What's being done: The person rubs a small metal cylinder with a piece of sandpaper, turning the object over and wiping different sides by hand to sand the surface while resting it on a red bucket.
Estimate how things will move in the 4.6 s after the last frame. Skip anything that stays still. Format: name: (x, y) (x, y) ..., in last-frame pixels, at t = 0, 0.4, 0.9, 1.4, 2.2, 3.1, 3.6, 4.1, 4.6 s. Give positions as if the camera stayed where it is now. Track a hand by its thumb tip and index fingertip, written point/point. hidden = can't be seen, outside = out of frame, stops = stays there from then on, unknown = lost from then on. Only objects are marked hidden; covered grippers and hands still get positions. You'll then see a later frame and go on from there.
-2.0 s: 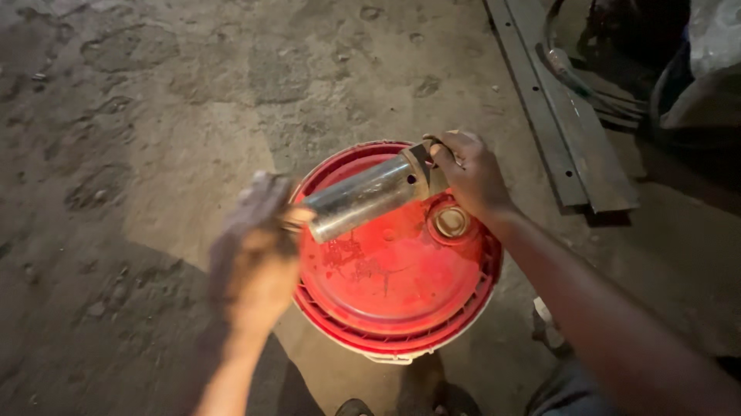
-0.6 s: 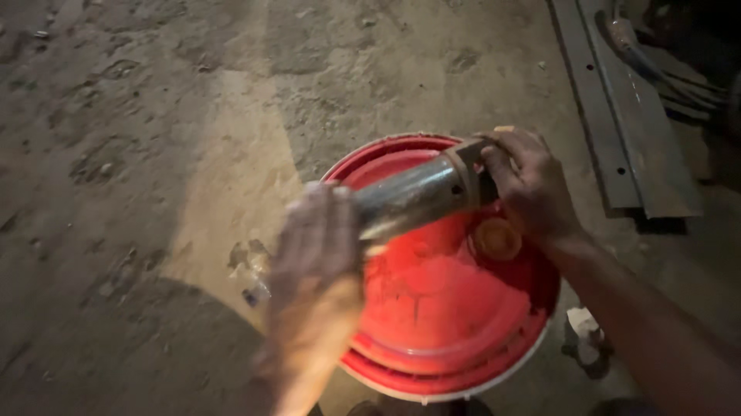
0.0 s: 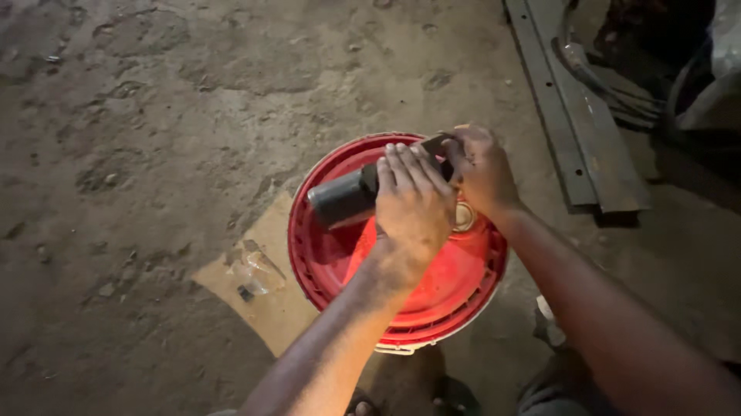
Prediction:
metal cylinder with forked end: (373, 191) (369, 193) (370, 191) (369, 195) (389, 195) (392, 187) (394, 194) (374, 188) (389, 178)
dark piece of sandpaper: (394, 176) (390, 171) (400, 161) (372, 178) (319, 210) (321, 187) (315, 195) (387, 164) (376, 184)
left hand: (437, 185)/(410, 146) (434, 192)/(408, 151) (438, 178)/(409, 145) (421, 187)/(411, 181) (370, 233)/(351, 188) (337, 204)/(332, 166) (331, 194)/(327, 182) (416, 186)/(402, 147) (402, 210)/(386, 165)

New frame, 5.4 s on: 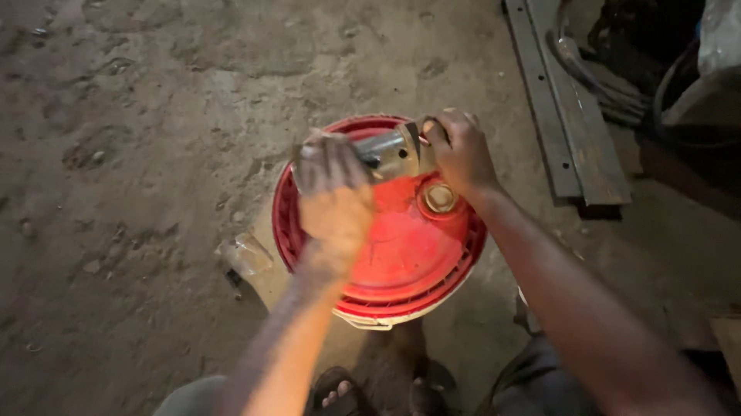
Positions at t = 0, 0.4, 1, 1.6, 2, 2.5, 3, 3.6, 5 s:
metal cylinder with forked end: (373, 157) (371, 155) (375, 154) (377, 159) (374, 162) (363, 162) (380, 161) (367, 174) (377, 160)
dark piece of sandpaper: (338, 165) (336, 169) (342, 159) (350, 158) (355, 159) (359, 153) (333, 155) (371, 157) hidden
left hand: (360, 168)/(342, 140) (367, 185)/(336, 149) (374, 170)/(362, 144) (382, 178)/(352, 145) (376, 175)/(361, 139) (404, 176)/(375, 139) (362, 169)/(356, 138) (383, 179)/(384, 141) (356, 168)/(354, 136)
right hand: (429, 124)/(430, 123) (424, 120)/(425, 122) (430, 125)/(427, 124) (428, 126)/(429, 131) (427, 127)/(427, 131) (421, 133)/(422, 119) (438, 143)/(432, 115) (424, 156)/(425, 119) (427, 157)/(429, 122)

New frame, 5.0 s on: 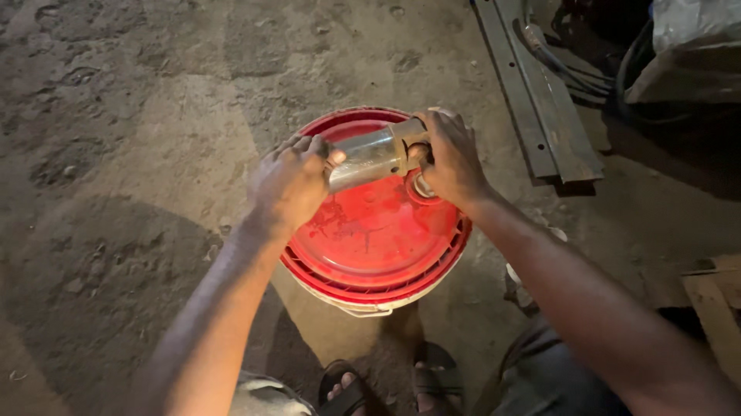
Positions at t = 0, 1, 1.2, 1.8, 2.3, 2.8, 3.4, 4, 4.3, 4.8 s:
dark piece of sandpaper: hidden (356, 155) (338, 159) (291, 157) (293, 163) (321, 177) (272, 182) stops
left hand: (348, 167)/(344, 135) (375, 181)/(372, 143) (356, 175)/(341, 142) (344, 187)/(327, 152) (336, 180)/(302, 147) (355, 221)/(326, 179) (304, 194)/(292, 160) (306, 193)/(288, 159) (315, 198)/(290, 164) (291, 190)/(282, 156)
right hand: (419, 151)/(418, 115) (417, 151)/(419, 119) (417, 146)/(418, 115) (417, 142)/(418, 112) (415, 142)/(416, 112) (412, 139)/(412, 110) (418, 138)/(417, 111) stops

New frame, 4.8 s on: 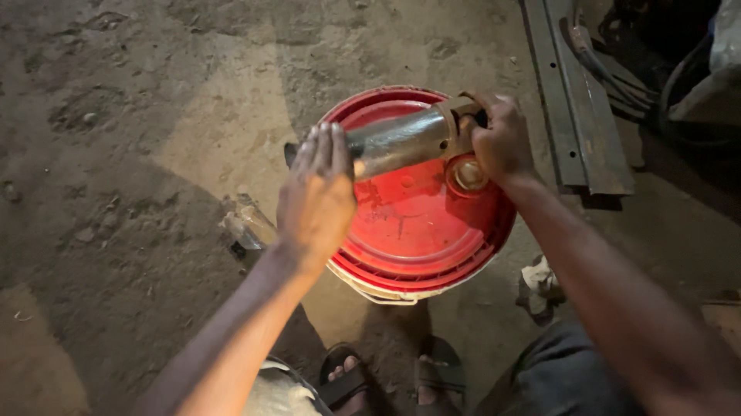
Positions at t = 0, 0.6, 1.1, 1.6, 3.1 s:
dark piece of sandpaper: (322, 153) (368, 177) (247, 124) (317, 133) (316, 149)
left hand: (335, 163)/(332, 125) (376, 210)/(389, 172) (257, 119)/(258, 90) (323, 149)/(323, 110) (335, 157)/(336, 124)
right hand: (467, 121)/(467, 93) (468, 120)/(466, 97) (454, 168)/(455, 97) (438, 166)/(452, 95) (435, 161)/(449, 97)

